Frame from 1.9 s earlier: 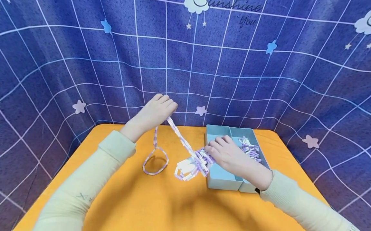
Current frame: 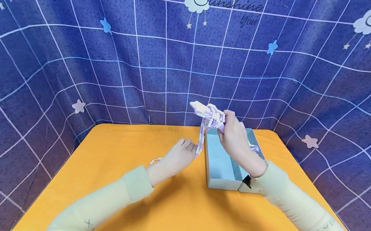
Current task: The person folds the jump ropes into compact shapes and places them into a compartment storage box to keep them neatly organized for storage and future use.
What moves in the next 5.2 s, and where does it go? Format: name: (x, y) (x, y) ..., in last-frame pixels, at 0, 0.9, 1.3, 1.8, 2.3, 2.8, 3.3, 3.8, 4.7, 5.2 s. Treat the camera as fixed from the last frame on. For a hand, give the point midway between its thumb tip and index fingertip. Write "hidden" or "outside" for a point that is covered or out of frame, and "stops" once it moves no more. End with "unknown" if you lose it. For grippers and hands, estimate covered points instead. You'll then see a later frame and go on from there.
purple and white beaded jump rope: (213, 118) (210, 125) (205, 148) (196, 162) (196, 180) (200, 178) (208, 161) (213, 141) (217, 117) (208, 126)
left hand: (190, 149) (203, 155) (205, 135) (197, 120) (184, 114) (175, 115) (175, 123) (172, 131) (187, 159) (197, 165)
right hand: (219, 119) (218, 121) (210, 134) (202, 150) (197, 163) (200, 161) (207, 150) (217, 133) (225, 117) (217, 122)

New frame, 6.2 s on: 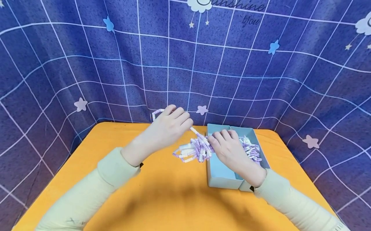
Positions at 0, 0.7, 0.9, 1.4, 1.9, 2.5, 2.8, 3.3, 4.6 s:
purple and white beaded jump rope: (201, 148) (205, 145) (206, 142) (210, 132) (210, 130) (208, 130) (208, 132) stops
left hand: (183, 123) (176, 125) (177, 127) (183, 136) (194, 142) (194, 135) (197, 131) stops
right hand: (207, 139) (211, 137) (212, 136) (213, 133) stops

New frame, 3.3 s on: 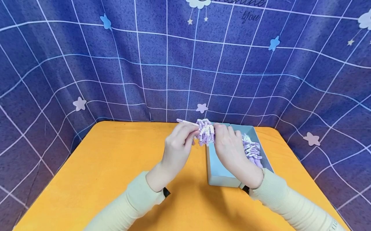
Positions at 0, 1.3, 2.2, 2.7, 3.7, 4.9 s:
purple and white beaded jump rope: (205, 132) (206, 132) (207, 131) (210, 131) (219, 132) (223, 143)
left hand: (195, 130) (193, 130) (194, 132) (197, 140) (194, 149) (172, 157)
right hand: (212, 130) (214, 130) (215, 129) (218, 130) (223, 140) (221, 150)

